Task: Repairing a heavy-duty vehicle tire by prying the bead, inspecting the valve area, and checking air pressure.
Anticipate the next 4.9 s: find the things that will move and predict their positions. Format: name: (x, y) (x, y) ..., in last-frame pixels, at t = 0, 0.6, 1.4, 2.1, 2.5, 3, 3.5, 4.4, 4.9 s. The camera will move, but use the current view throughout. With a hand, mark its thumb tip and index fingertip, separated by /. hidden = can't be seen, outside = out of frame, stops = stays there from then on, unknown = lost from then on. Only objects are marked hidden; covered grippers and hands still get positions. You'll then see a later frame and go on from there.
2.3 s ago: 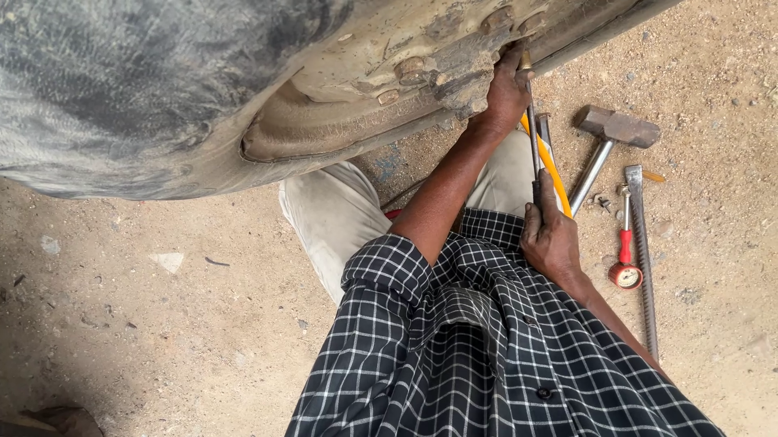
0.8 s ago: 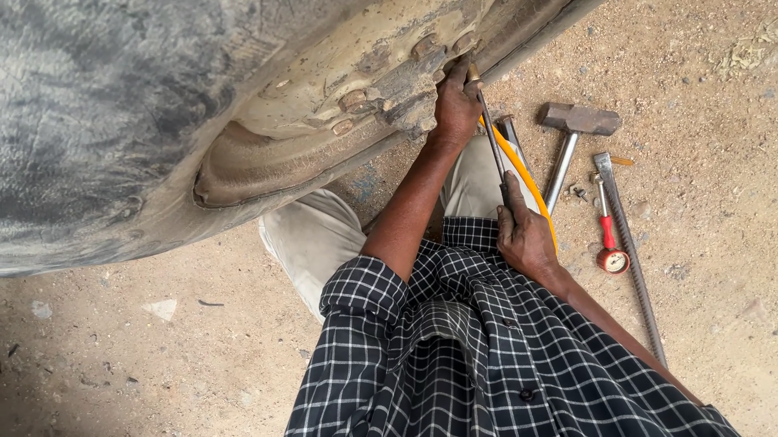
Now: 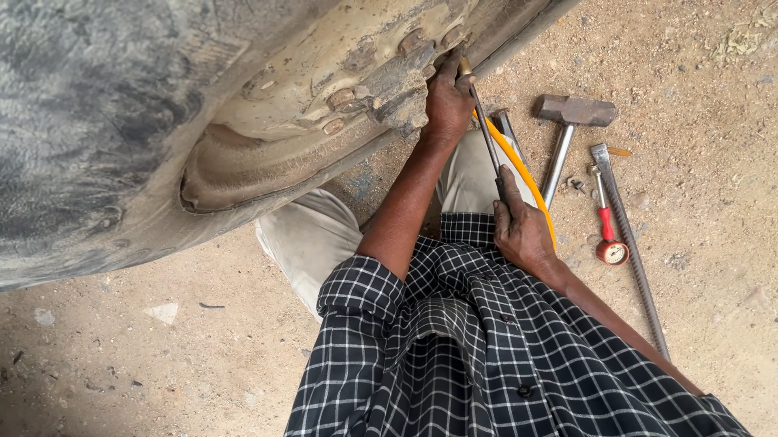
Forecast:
air inflator wand with yellow hose: (501, 188) (502, 189) (503, 187) (737, 226) (713, 188) stops
red tire pressure gauge: (607, 223) (607, 223) (607, 223) (607, 223) (607, 223) (604, 236) (497, 171) (481, 171) (487, 167)
left hand: (470, 79)/(459, 50) (473, 80)/(461, 50) (473, 80)/(460, 54) (461, 73)/(461, 77) (468, 76)/(468, 83) (442, 76)/(440, 81) (453, 74)/(455, 83) (441, 79)/(452, 76) (438, 78)/(448, 79)
right hand: (497, 207)/(508, 166) (498, 206)/(509, 166) (499, 205)/(508, 165) (758, 212)/(747, 214) (677, 221)/(684, 222) (596, 242)/(605, 238) (482, 173)/(494, 136) (464, 148)/(470, 109) (470, 149)/(475, 112)

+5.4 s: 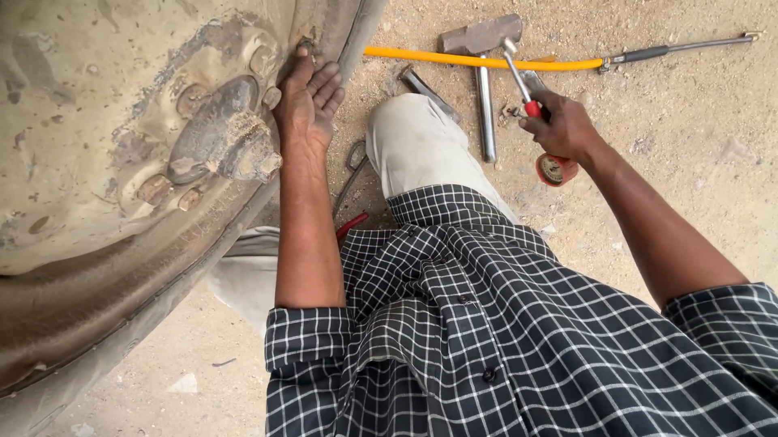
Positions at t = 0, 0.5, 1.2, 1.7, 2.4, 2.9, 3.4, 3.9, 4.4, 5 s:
small metal valve core: (514, 113) (516, 104) (440, 93) (399, 121) (355, 87) (331, 48) (335, 46) (340, 47) (343, 43) (337, 39)
left hand: (304, 51)/(315, 54) (297, 82)/(313, 85) (396, 141)/(385, 122) (381, 136)/(381, 124) (345, 104)/(338, 91) (317, 63)/(311, 49) (320, 57)/(326, 45) (328, 58)/(333, 54) (331, 54)/(339, 45) (324, 56)/(317, 53)
right hand: (519, 125)/(526, 105) (524, 118)/(527, 95) (446, 99)/(441, 96) (396, 131)/(389, 127) (350, 97)/(346, 85) (324, 45)/(322, 45) (330, 38)/(326, 43) (325, 43)/(327, 46) (333, 42)/(330, 44) (325, 46)/(326, 41)

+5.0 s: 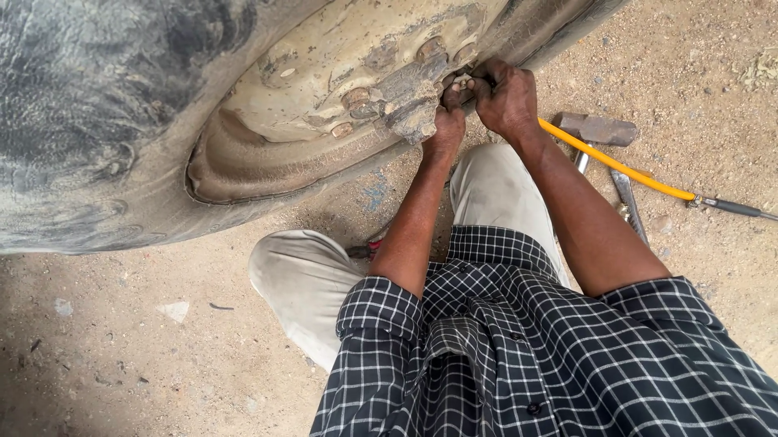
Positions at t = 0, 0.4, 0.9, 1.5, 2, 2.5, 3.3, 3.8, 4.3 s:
left hand: (457, 89)/(450, 85) (440, 124)/(436, 123) (254, 279)/(239, 272) (171, 354)/(151, 357) (164, 342)/(160, 343) (174, 355)/(171, 354) (190, 315)/(188, 314) (400, 144)/(407, 140) (428, 95)/(441, 95)
right hand: (472, 81)/(474, 79) (573, 142)/(573, 130) (565, 156)/(569, 154) (377, 295)/(371, 299) (358, 283)/(348, 278) (344, 285)/(352, 286) (346, 265)/(348, 267) (448, 172)/(441, 166) (464, 136)/(464, 132)

